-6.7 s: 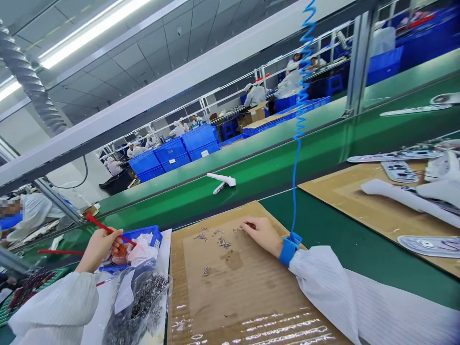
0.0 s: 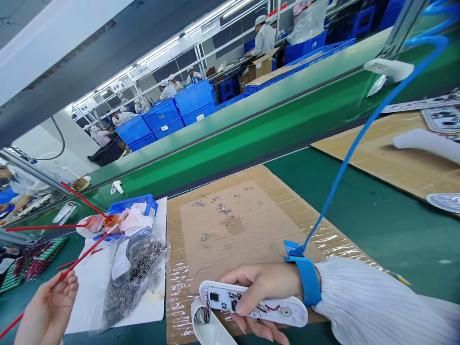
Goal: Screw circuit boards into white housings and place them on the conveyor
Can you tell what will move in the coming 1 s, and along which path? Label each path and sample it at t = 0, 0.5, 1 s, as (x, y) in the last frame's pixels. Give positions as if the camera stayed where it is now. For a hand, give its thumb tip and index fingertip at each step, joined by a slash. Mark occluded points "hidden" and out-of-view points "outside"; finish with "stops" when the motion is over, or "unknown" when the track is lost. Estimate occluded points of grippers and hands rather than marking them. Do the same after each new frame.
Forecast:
red-handled brush: (63, 275) (59, 288) hidden
left hand: (65, 277)/(67, 269) (66, 292)/(56, 291) unknown

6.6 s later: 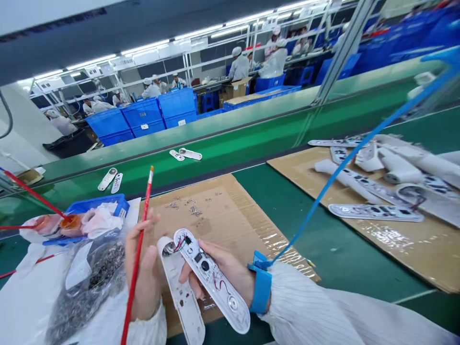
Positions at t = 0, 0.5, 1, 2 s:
red-handled brush: (139, 254) (121, 254) (120, 256) (120, 261)
white hinged housing with circuit board: (201, 281) (164, 272) stops
left hand: (156, 237)/(148, 223) (146, 225)/(135, 218) (145, 227)/(138, 220) (142, 232)/(135, 227)
right hand: (195, 235)/(179, 255) (216, 190)/(207, 189) (217, 197)/(215, 195) (183, 310)/(194, 324)

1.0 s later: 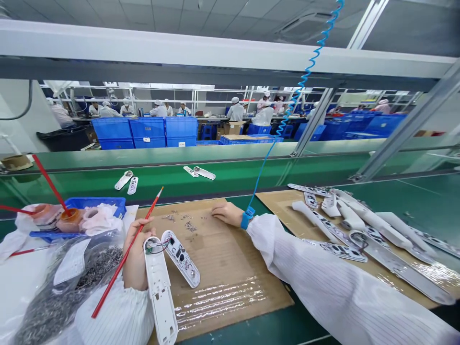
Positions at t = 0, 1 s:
right hand: (211, 216)/(209, 215) (181, 310)/(187, 327)

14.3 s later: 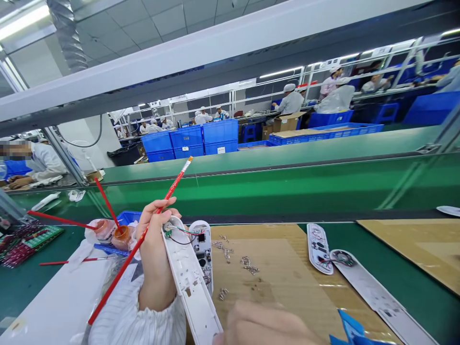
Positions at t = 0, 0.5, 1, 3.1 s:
red-handled brush: (141, 241) (142, 234) (64, 236) (130, 230)
white hinged housing with circuit board: (193, 278) (172, 278) (207, 203) (271, 179)
white hinged housing with circuit board: (354, 278) (354, 278) hidden (233, 262)
left hand: (173, 209)/(166, 202) (167, 209)/(162, 205) (67, 201)/(87, 196) (144, 209)/(158, 194)

